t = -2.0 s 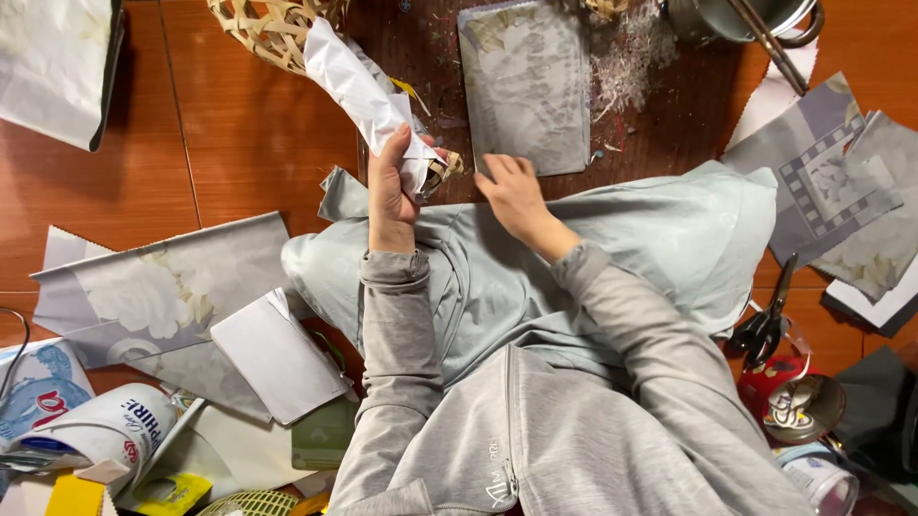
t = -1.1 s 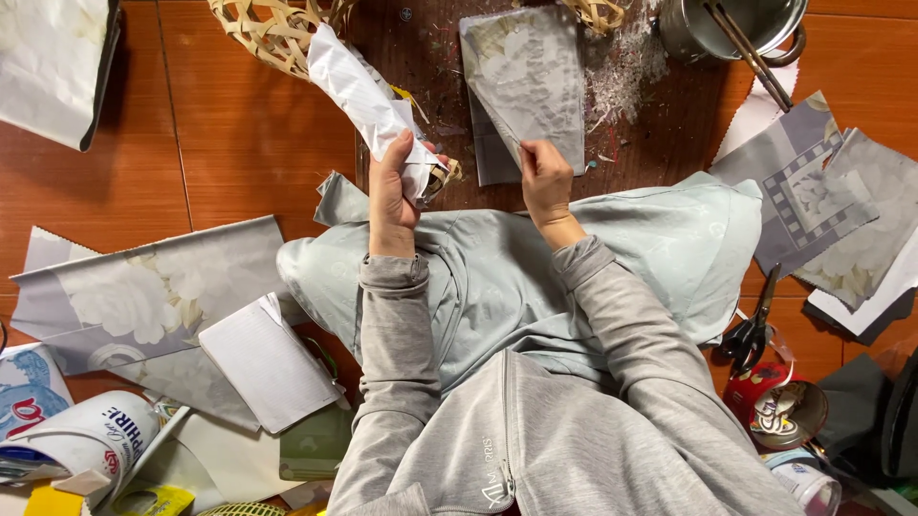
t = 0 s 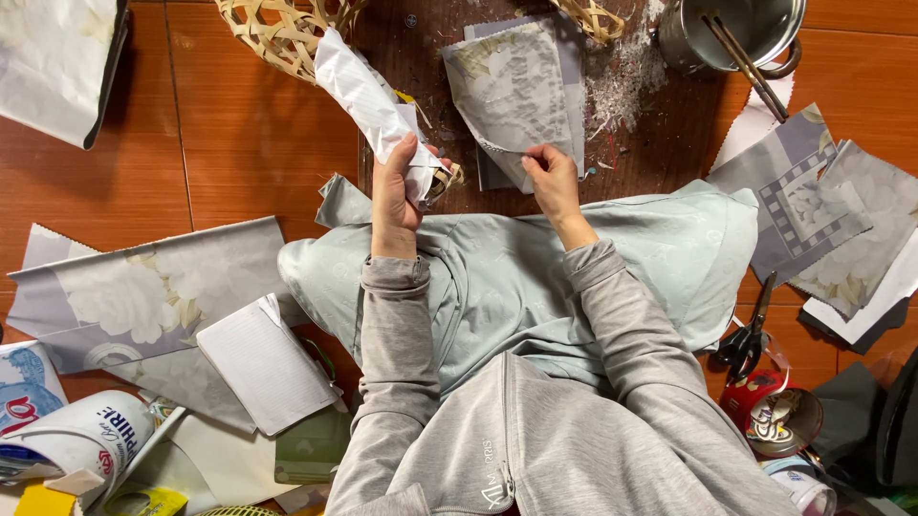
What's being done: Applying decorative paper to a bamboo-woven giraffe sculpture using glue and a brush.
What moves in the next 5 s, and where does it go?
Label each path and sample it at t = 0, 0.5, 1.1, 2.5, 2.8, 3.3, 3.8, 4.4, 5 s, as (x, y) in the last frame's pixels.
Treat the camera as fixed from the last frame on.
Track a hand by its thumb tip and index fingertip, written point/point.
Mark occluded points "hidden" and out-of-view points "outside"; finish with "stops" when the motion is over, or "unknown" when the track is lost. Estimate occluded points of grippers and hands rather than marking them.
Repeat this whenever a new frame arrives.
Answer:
woven bamboo giraffe sculpture: (330, 60) (330, 59) (330, 64) outside outside outside outside outside outside
small gray floral paper sheet: (508, 89) (502, 91) (502, 97) (533, 97) (500, 247) (416, 166) (410, 169) (409, 156) (390, 158)
left hand: (411, 137)/(414, 136) (410, 137)/(412, 134) (409, 141)/(412, 136) (395, 141)/(395, 129) (393, 136)/(392, 118) (359, 129)/(354, 108) (280, 211)/(278, 189) (350, 171)/(345, 151) (288, 160)/(317, 141)
right hand: (523, 158)/(523, 157) (522, 159)/(522, 157) (526, 157)/(526, 158) (544, 130)/(530, 129) (406, 165)/(388, 163) (309, 60)/(309, 54) (304, 66)/(292, 13) (371, 99)/(376, 93) (380, 85)/(375, 92)

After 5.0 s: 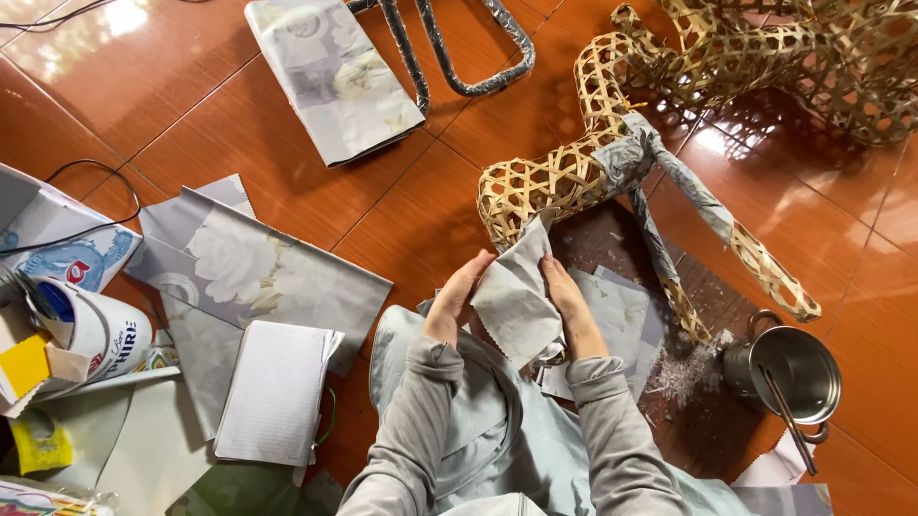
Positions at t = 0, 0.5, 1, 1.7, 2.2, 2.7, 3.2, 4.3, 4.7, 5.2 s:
small gray floral paper sheet: (515, 298) (518, 296) (519, 291) (538, 268) (538, 264) (523, 261) (531, 269) (541, 272) (543, 273) (539, 252)
left hand: (476, 252)/(496, 255) (485, 260)/(491, 271) (485, 261)/(470, 249) (561, 277)/(520, 259) (563, 285)/(549, 267) (538, 283)/(545, 266) (556, 285)/(537, 260) (561, 281)/(539, 259) (564, 280)/(541, 258) (550, 261)/(541, 254)
right hand: (547, 254)/(533, 254) (550, 251)/(546, 247) (556, 255)/(554, 248) (569, 268)/(541, 277) (569, 284)/(564, 269) (508, 252)/(541, 218) (555, 312)/(534, 307) (579, 293)/(575, 293) (573, 278)/(569, 277) (557, 278)/(558, 271)

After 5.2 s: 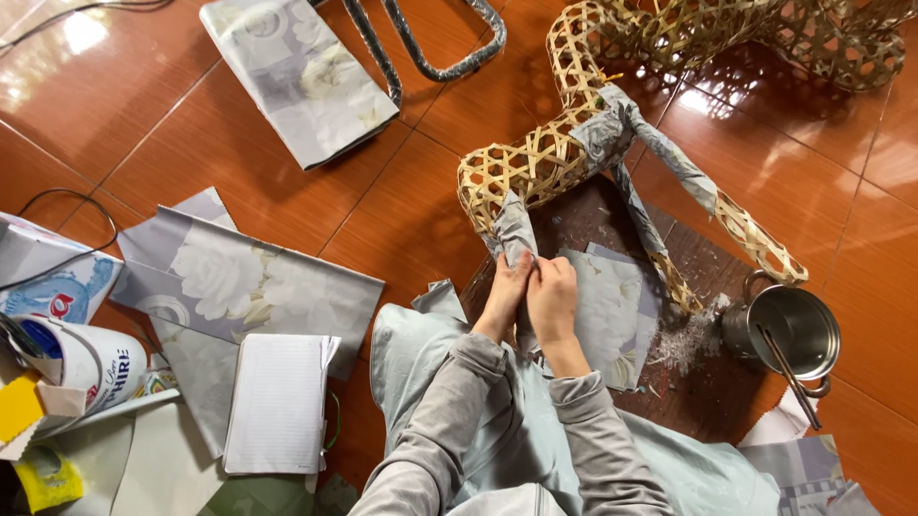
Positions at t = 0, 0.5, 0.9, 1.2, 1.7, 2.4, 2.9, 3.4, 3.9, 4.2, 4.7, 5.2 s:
woven bamboo giraffe sculpture: (548, 158) (549, 161) (563, 156) (567, 149) (566, 126) (543, 96) (547, 113) stops
small gray floral paper sheet: (516, 244) (528, 265) (536, 244) (537, 238) (539, 234) (541, 180) (544, 206) stops
left hand: (528, 252)/(519, 246) (501, 256)/(522, 256) (540, 287)/(543, 278) (551, 300)/(543, 284) (538, 295)/(531, 291) (534, 233)/(523, 224) (355, 333)/(351, 327) (360, 332)/(358, 329) (360, 329)/(352, 327) (355, 327)/(350, 327) (344, 328)/(344, 327) (339, 323)/(338, 326)
right hand: (535, 267)/(536, 260) (562, 243)/(553, 233) (508, 253)/(534, 220) (504, 243)/(542, 206) (736, 242)/(726, 237) (564, 325)/(561, 325) (580, 336)/(570, 338) (574, 338)/(565, 339) (571, 339)/(562, 339) (569, 339)/(559, 340) (569, 340)/(559, 340) (573, 325)/(564, 327)

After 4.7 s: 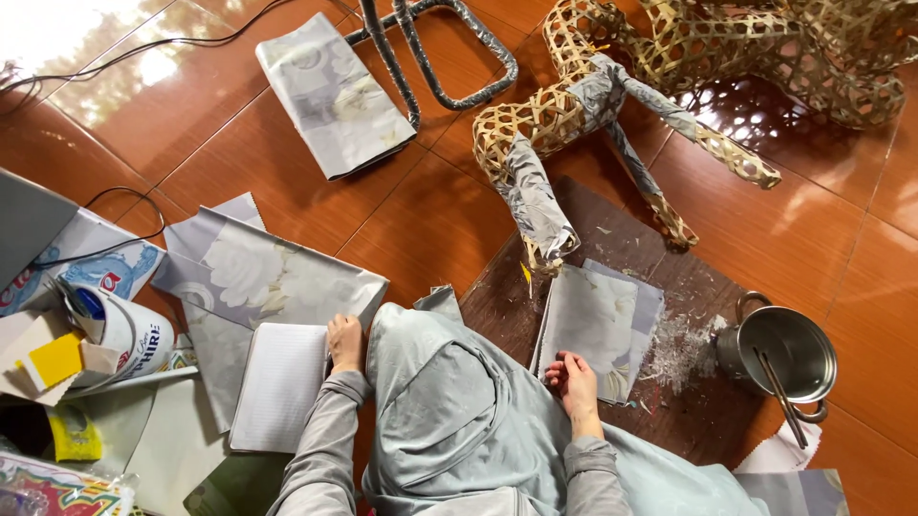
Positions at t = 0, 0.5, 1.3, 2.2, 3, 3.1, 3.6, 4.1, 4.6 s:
long gray floral paper sheet: (270, 275) (265, 276) (244, 260) (574, 320) (573, 334) (574, 336) (579, 335) (584, 342) (582, 330)
wooden glue brush: (782, 398) (782, 398) (782, 398) (782, 398) (794, 403) (781, 420) (745, 376) (709, 376) (710, 419)
left hand: (352, 320)/(353, 320) (347, 313)/(346, 316) (317, 258)/(316, 252) (528, 309)/(522, 305) (468, 288)/(458, 279) (462, 287)/(451, 276) (467, 284)/(464, 283) (488, 290)/(490, 287) (495, 298)/(494, 294)
right hand: (569, 351)/(560, 352) (574, 338)/(565, 339) (581, 326)/(568, 322) (656, 380)/(688, 357) (800, 442)/(807, 434) (784, 435)/(789, 432) (738, 418)/(734, 411) (694, 442)/(682, 430) (706, 477)/(706, 467)

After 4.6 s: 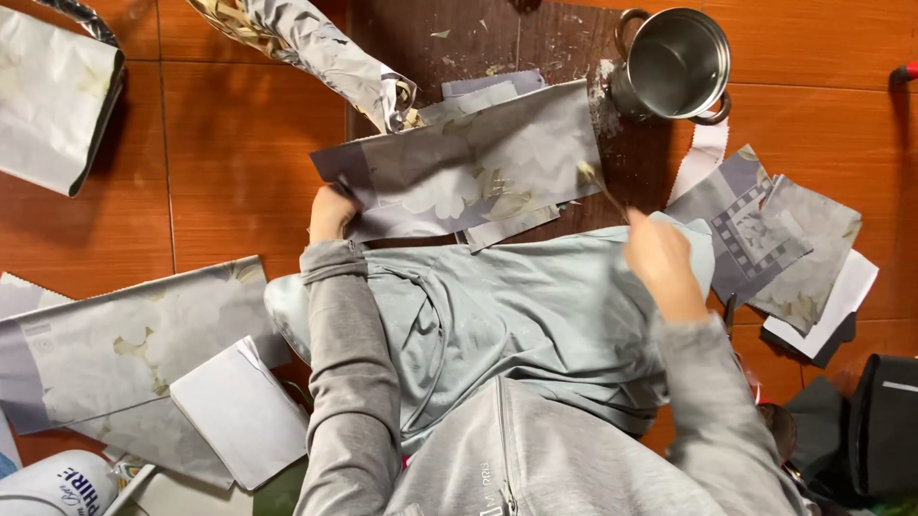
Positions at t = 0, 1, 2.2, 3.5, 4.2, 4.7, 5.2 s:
long gray floral paper sheet: (462, 165) (466, 169) (472, 175) (467, 178) (439, 168) stops
wooden glue brush: (605, 192) (540, 186) (649, 63) (336, 196) (318, 199) (390, 230) (412, 228)
left hand: (359, 205)/(355, 200) (357, 208)/(352, 204) (359, 211)/(354, 194) (331, 199)/(328, 190) (312, 191)/(326, 185) (305, 196)/(314, 198) (308, 204)/(301, 199)
right hand: (629, 232)/(626, 221) (574, 246)/(577, 211) (657, 118)/(661, 116) (406, 228)/(378, 201) (381, 233)/(361, 210) (443, 249)/(435, 240) (459, 251)/(452, 240)

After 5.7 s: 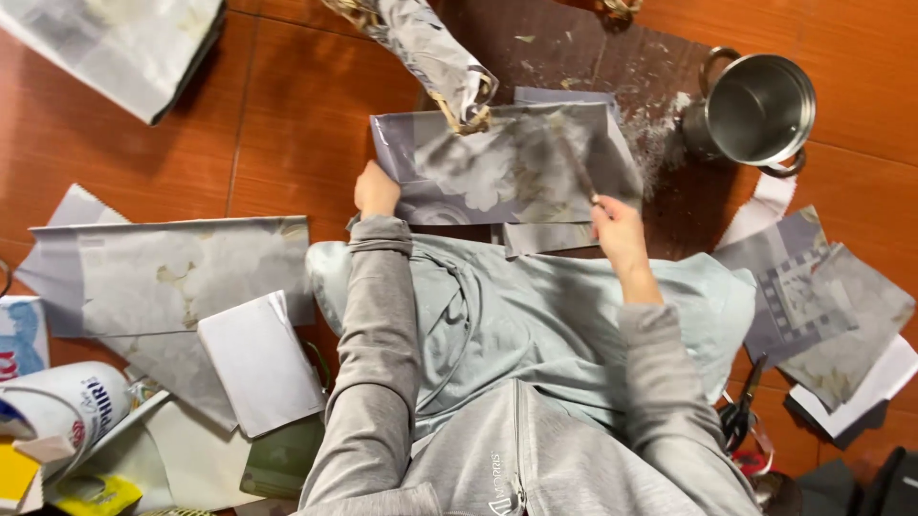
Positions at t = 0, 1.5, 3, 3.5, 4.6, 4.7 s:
woven bamboo giraffe sculpture: (423, 43) (423, 43) (423, 43) (423, 43) outside outside
small gray floral paper sheet: (438, 57) (438, 57) (438, 57) (438, 57) (395, 42) (390, 56)
long gray floral paper sheet: (502, 165) (534, 159) (514, 169) (524, 155) (489, 199) (489, 199)
wooden glue brush: (574, 161) (742, 166) stops
left hand: (389, 180)/(381, 171) (388, 173)/(371, 158) (388, 178)/(382, 174) (397, 158)/(383, 147) (431, 129)/(429, 130) (455, 117)/(452, 122)
right hand: (588, 209)/(584, 198) (675, 151)/(679, 125) (566, 183)/(552, 152) (520, 205)/(539, 170) (443, 105)/(414, 22) (440, 123)/(410, 31)

